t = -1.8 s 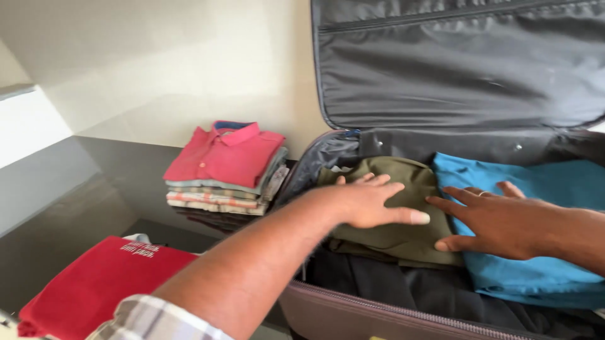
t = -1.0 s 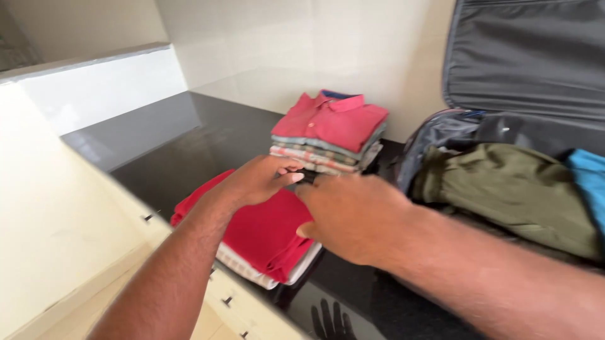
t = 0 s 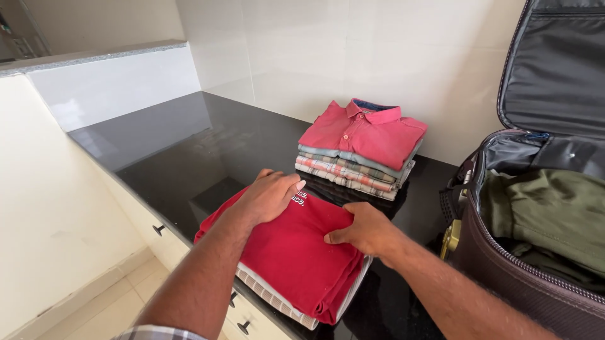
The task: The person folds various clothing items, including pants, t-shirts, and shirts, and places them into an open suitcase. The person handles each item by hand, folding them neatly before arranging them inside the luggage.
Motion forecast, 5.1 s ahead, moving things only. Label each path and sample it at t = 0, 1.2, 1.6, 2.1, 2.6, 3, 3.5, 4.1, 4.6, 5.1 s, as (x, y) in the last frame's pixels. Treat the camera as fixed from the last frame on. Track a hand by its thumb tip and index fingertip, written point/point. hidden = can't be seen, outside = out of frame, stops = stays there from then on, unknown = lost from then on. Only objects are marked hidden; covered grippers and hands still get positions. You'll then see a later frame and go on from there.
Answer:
red t-shirt with white lettering: (288, 250) (322, 249) (463, 181) outside outside outside outside outside outside outside
left hand: (300, 184)/(293, 192) (246, 177)/(252, 175) (303, 107)/(305, 101) (527, 76)/(514, 64) outside/(600, 152) outside outside/(577, 201) (550, 297)/(539, 263) (583, 311)/(597, 271) (533, 328)/(509, 270)
right hand: (327, 242)/(333, 228) (339, 220)/(342, 206) (437, 153)/(434, 133) outside outside outside outside outside outside outside

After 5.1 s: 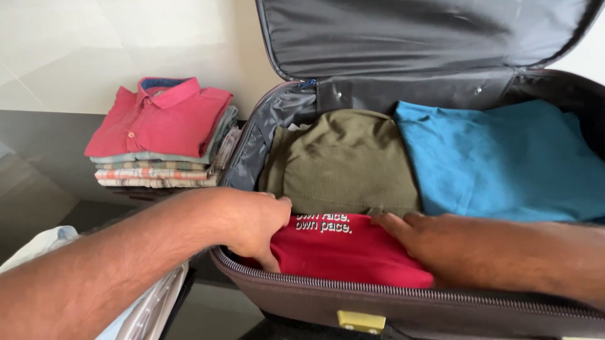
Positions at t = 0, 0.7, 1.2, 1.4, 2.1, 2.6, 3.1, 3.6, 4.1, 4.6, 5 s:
red t-shirt with white lettering: (345, 253) (361, 248) (347, 247) (350, 251) (334, 214) stops
pale blue t-shirt: (47, 247) (47, 247) (47, 247) (47, 247) (47, 247) (47, 247) (47, 247) (45, 276) outside outside outside
left hand: (272, 282)/(272, 223) (283, 274)/(307, 212) (295, 279)/(320, 218) (290, 284)/(319, 222) (280, 207)/(285, 139) (112, 211)/(107, 164) outside outside outside outside outside
right hand: (416, 255)/(378, 215) (437, 256)/(416, 229) (413, 255)/(402, 243) (430, 277)/(399, 248) (318, 229)/(313, 164) (109, 260)/(121, 188) outside outside (71, 335)/(32, 322) outside/(52, 334) outside

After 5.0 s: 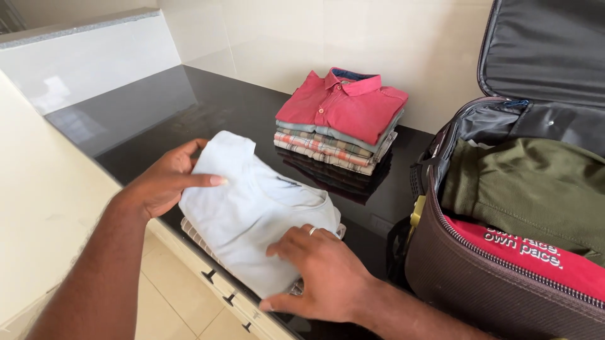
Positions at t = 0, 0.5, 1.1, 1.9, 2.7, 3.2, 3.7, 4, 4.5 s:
pale blue t-shirt: (253, 215) (258, 219) (293, 174) (604, 105) outside outside outside outside outside
left hand: (219, 180)/(221, 150) (254, 177)/(267, 136) (322, 121)/(347, 77) outside outside outside outside outside outside
right hand: (271, 308)/(273, 255) (271, 233)/(279, 200) (316, 208)/(340, 154) outside unknown

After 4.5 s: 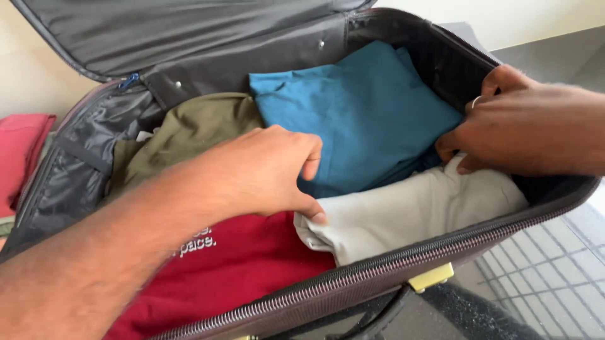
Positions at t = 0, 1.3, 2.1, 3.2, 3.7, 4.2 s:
pale blue t-shirt: (406, 215) (419, 215) (385, 241) (383, 287) hidden hidden
left hand: (323, 221)/(300, 182) (365, 244)/(343, 233) (340, 251)/(311, 232) (130, 187)/(130, 166) outside outside
right hand: (468, 185)/(463, 159) (466, 193)/(453, 183) (428, 254)/(386, 229) (176, 272)/(159, 212) outside outside

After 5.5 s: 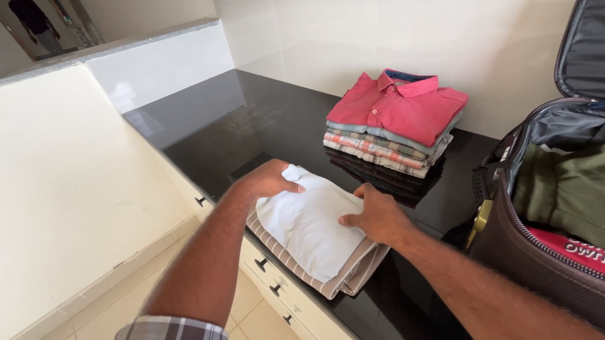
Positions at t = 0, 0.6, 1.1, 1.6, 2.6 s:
white folded garment: (310, 222) (315, 207) (311, 220) (312, 206) (332, 155)
left hand: (303, 191)/(301, 168) (299, 174)/(293, 166) (314, 187)/(305, 182) (314, 174)/(315, 173) (325, 135)/(369, 165)
right hand: (342, 221)/(359, 198) (349, 193)/(373, 181) (335, 220)/(327, 205) (335, 206)/(326, 183) (355, 122)/(343, 90)

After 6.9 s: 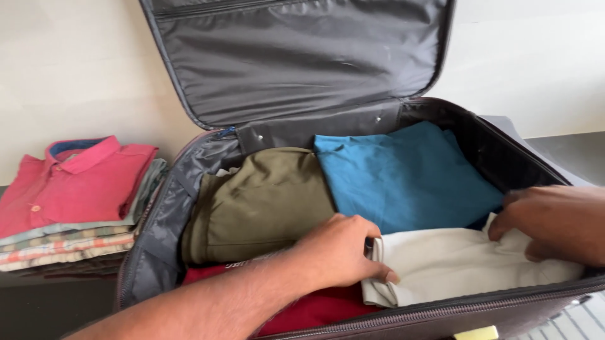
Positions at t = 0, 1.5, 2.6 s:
white folded garment: (463, 266) (434, 288) (468, 272)
left hand: (399, 285)/(382, 252) (388, 273)/(394, 271) (423, 314)/(426, 306)
right hand: (536, 256)/(494, 239) (474, 306)/(419, 274) (522, 296)/(501, 255)

